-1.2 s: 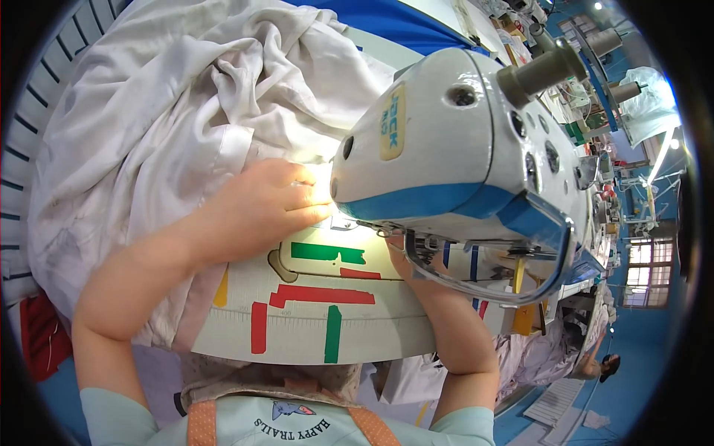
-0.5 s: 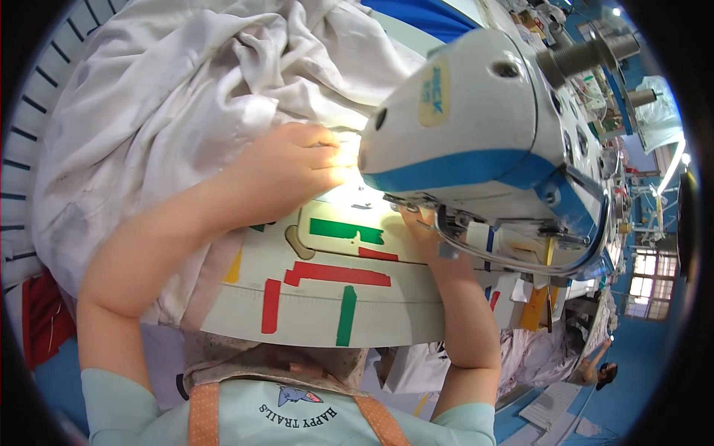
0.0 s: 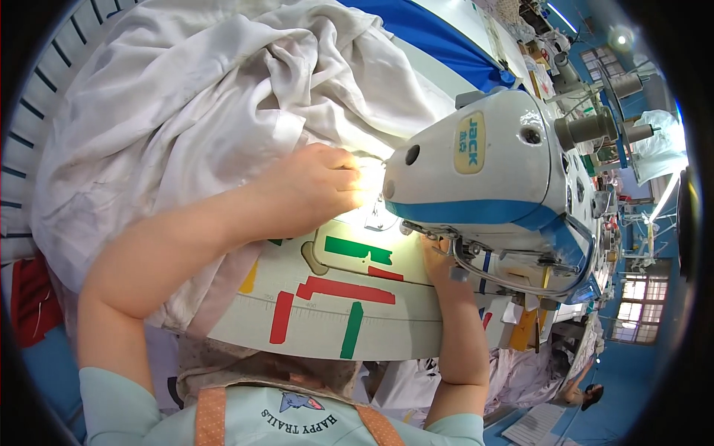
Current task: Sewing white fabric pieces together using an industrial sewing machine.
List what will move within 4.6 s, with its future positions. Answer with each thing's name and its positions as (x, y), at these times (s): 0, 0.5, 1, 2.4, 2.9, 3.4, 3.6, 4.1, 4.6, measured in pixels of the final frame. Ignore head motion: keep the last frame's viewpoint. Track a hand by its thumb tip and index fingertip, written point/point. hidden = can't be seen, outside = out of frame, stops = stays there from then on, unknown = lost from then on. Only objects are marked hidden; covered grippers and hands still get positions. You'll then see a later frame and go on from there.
white fabric garment: (218, 134) (217, 143) (218, 145) (220, 159) (219, 162) (221, 155) (208, 159) (220, 158) (220, 159)
left hand: (340, 204)/(354, 202) (344, 203)/(360, 200) (341, 202)/(341, 205) (214, 202)/(233, 161) (347, 209)/(356, 179) (324, 221)/(348, 181) (336, 224)/(348, 182) (355, 231)/(353, 184) (353, 240)/(354, 184)
right hand: (427, 226)/(434, 211) (426, 229)/(433, 213) (424, 228)/(431, 210) (335, 353)/(343, 331) (340, 358)/(341, 347) (320, 360)/(315, 348) (327, 357)/(322, 348) (340, 358)/(338, 351) (338, 366)/(336, 358)

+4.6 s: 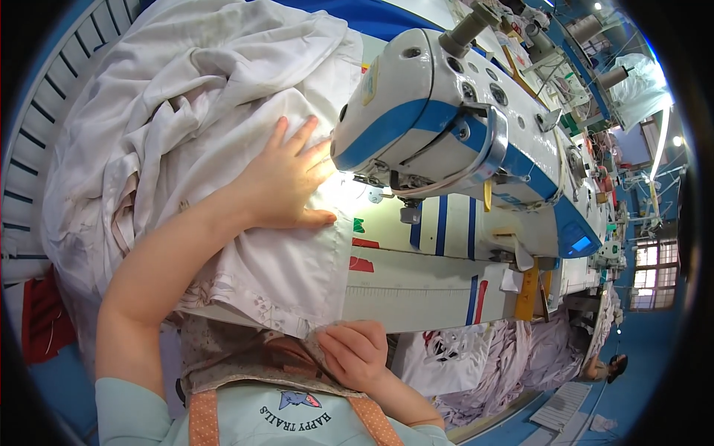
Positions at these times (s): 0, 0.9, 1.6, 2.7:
white fabric garment: (201, 156) (202, 171) stops
left hand: (328, 217)/(325, 166) (326, 222)/(329, 162) (326, 233)/(330, 167) (325, 232)/(327, 166)
right hand: (329, 346)/(322, 334) (339, 346)/(332, 338) (342, 354)/(333, 345) (338, 353)/(332, 344)

